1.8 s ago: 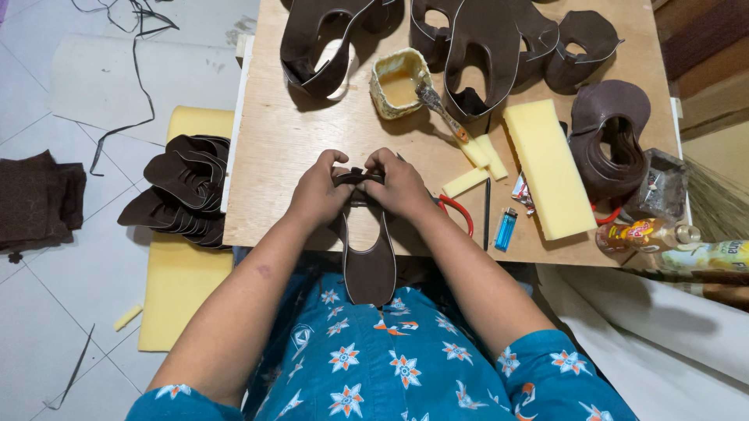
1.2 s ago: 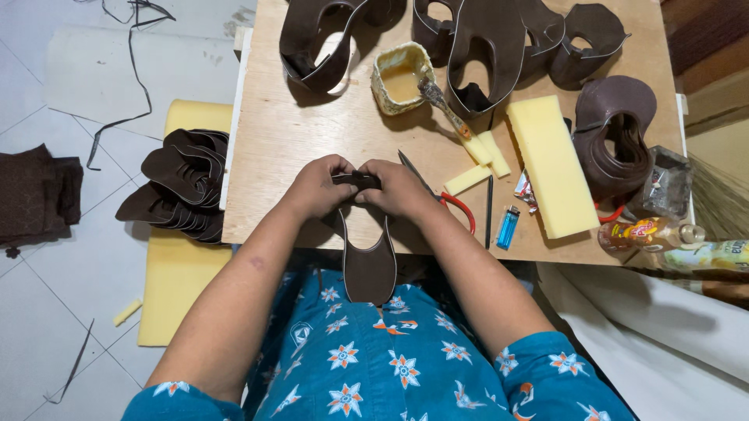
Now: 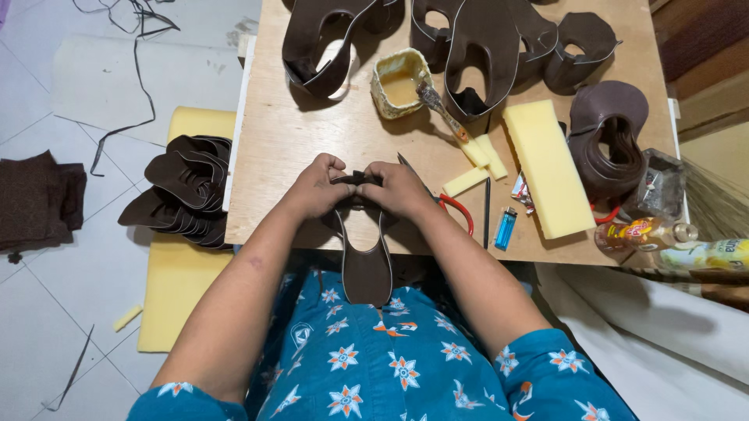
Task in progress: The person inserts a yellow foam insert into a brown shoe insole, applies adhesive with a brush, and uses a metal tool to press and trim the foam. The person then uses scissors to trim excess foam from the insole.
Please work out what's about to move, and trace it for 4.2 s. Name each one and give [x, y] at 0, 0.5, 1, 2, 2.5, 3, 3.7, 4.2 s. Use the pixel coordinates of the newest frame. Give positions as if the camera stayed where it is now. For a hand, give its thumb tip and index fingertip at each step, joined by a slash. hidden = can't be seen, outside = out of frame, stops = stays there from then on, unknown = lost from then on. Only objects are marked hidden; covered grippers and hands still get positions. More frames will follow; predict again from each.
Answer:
brown leather shoe upper: [365, 249] [314, 202] [345, 252] [344, 248] [345, 249] stops
left hand: [355, 182]/[347, 161] [353, 194]/[345, 161] [344, 197]/[348, 177] [344, 201]/[345, 190] [362, 208]/[348, 191] [358, 205]/[350, 194] [359, 215]/[347, 197] [363, 219]/[348, 200]
right hand: [359, 187]/[366, 183] [370, 186]/[374, 186] [377, 205]/[381, 198] [363, 205]/[368, 196] [367, 196]/[369, 182] [365, 205]/[370, 196] [372, 210]/[368, 197] [372, 214]/[368, 197]

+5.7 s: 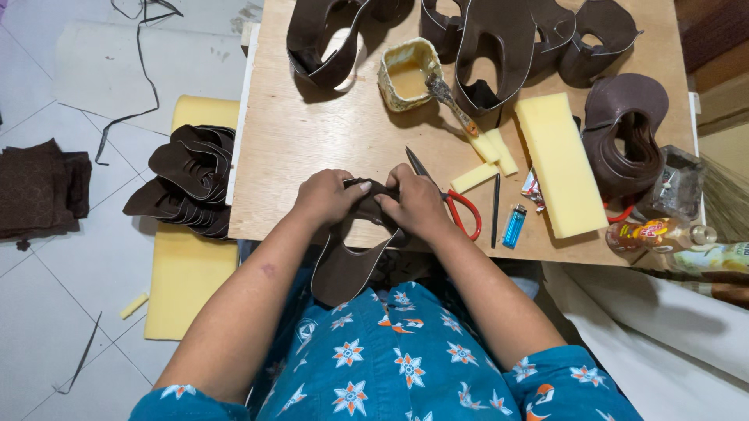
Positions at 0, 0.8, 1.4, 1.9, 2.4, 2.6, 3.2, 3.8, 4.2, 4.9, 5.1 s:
brown leather shoe upper: [353, 247] [342, 243] [369, 242] [396, 254] [393, 252] [393, 252] [398, 254] stops
left hand: [369, 187]/[356, 191] [356, 188]/[355, 189] [346, 176]/[353, 173] [368, 218]/[361, 194] [368, 215]/[360, 195] [367, 217]/[364, 195] [381, 215]/[385, 196] [379, 218]/[394, 208] [377, 212]/[388, 204] [381, 208]/[385, 206] [382, 207]/[385, 200]
right hand: [377, 199]/[393, 182] [367, 195]/[375, 189] [407, 192]/[407, 173] [404, 204]/[394, 198] [391, 220]/[384, 199] [389, 218]/[387, 203] [394, 213]/[391, 200] [404, 212]/[406, 196] [404, 205]/[404, 190] [407, 203]/[408, 183] [407, 199]/[406, 183]

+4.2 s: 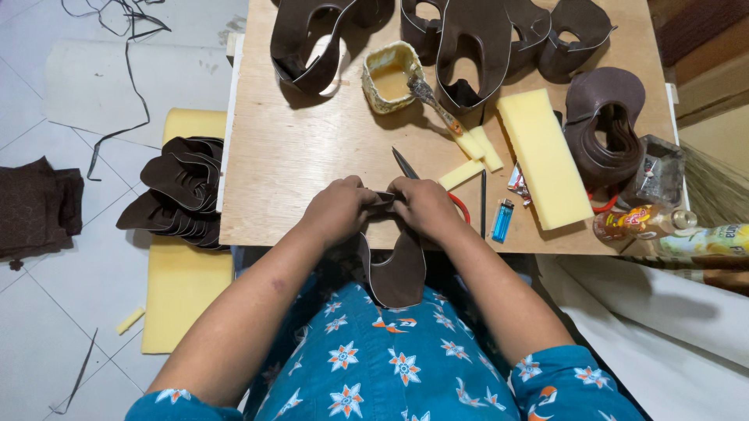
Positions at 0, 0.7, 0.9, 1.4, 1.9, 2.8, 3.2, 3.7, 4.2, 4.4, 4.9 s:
brown leather shoe upper: [391, 254] [395, 252] [392, 251] [388, 252] [386, 252] [405, 144] [413, 157] [367, 160] [390, 159] [396, 167] [383, 200]
left hand: [367, 212]/[378, 205] [370, 209]/[375, 207] [371, 207]/[374, 200] [365, 197]/[360, 181] [371, 184]/[371, 170] [365, 183]/[354, 166] [365, 188]/[365, 184] [352, 197]/[360, 197] [345, 199]/[333, 180] [352, 207]/[336, 182] [341, 204]/[323, 180]
right hand: [393, 205]/[393, 190] [396, 202]/[397, 183] [396, 198]/[395, 183] [379, 202]/[382, 195] [378, 195]/[379, 184] [387, 181]/[383, 173] [390, 190]/[386, 179] [371, 195]/[366, 185] [390, 200]/[372, 202] [401, 191]/[380, 197] [394, 208]/[381, 203]

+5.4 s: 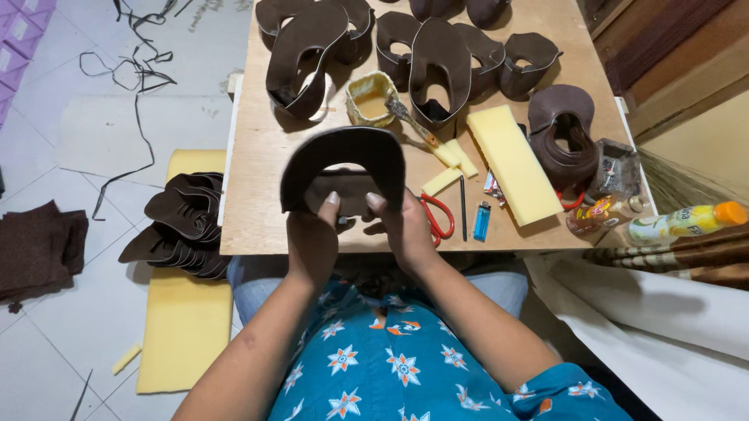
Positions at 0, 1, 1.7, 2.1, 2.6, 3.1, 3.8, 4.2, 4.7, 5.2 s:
brown leather shoe upper: [344, 175] [380, 163] [383, 163] [379, 175] [314, 218] [313, 222] [312, 222] [310, 228] stops
left hand: [336, 198]/[342, 190] [352, 210]/[347, 188] [362, 220]/[344, 181] [357, 217]/[333, 188] [404, 254]/[417, 269] [366, 193]/[366, 200] [359, 199]/[364, 203] [356, 201]/[363, 205] [364, 199]/[352, 208] [359, 199]/[348, 191]
right hand: [375, 198]/[369, 196] [379, 193]/[373, 187] [375, 192]/[377, 182] [391, 181]/[390, 185] [382, 199]/[386, 193] [371, 210]/[376, 200] [371, 208]/[370, 201] [371, 198]/[373, 196] [373, 192]/[371, 188] [401, 134]/[389, 143]

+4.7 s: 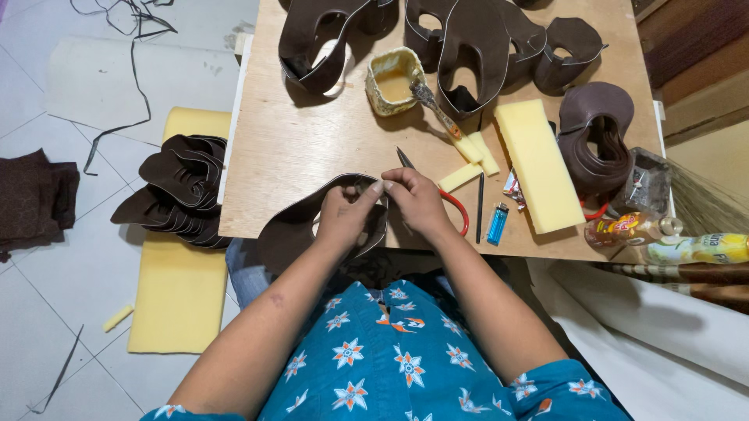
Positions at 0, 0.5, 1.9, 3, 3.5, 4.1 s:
brown leather shoe upper: [314, 221] [314, 220] [316, 222] [315, 222] [314, 217] [308, 132]
glue brush with orange handle: [438, 111] [438, 111] [411, 67] [393, 182] [431, 178] [405, 171]
left hand: [376, 189]/[362, 198] [371, 189]/[360, 178] [364, 199]/[361, 181] [365, 200]/[369, 183] [361, 199]/[358, 191] [396, 215]/[390, 225]
right hand: [387, 183]/[384, 178] [424, 124]/[410, 131] [396, 68]/[410, 61] [384, 189]/[387, 179] [423, 167]/[418, 155] [382, 170]/[383, 170]

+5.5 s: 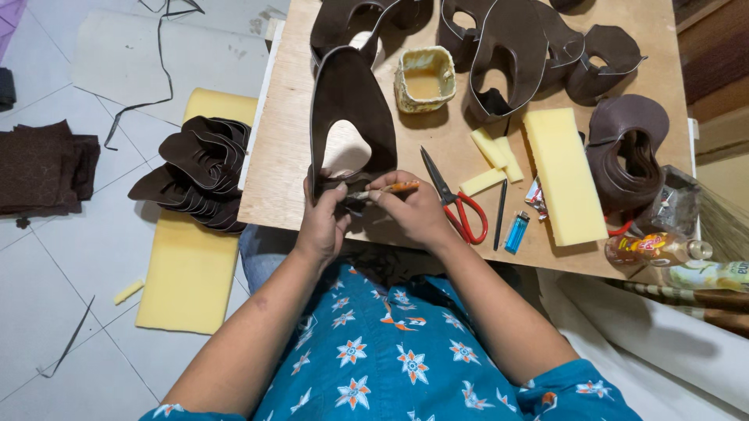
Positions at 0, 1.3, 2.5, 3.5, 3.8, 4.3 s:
brown leather shoe upper: [351, 134] [391, 153] [361, 136] [354, 134] [373, 144] [362, 144]
glue brush with orange handle: [383, 192] [398, 202] [393, 204] [399, 189] [407, 181] [449, 162]
left hand: [340, 191]/[329, 172] [354, 180]/[343, 176] [335, 175]/[355, 180] [355, 184]/[324, 171] [362, 202]/[343, 177] [350, 194]/[341, 178]
right hand: [374, 196]/[373, 190] [401, 209]/[404, 203] [382, 205]/[379, 199] [395, 186]/[388, 183] [418, 170]/[408, 174] [477, 137]/[460, 148]

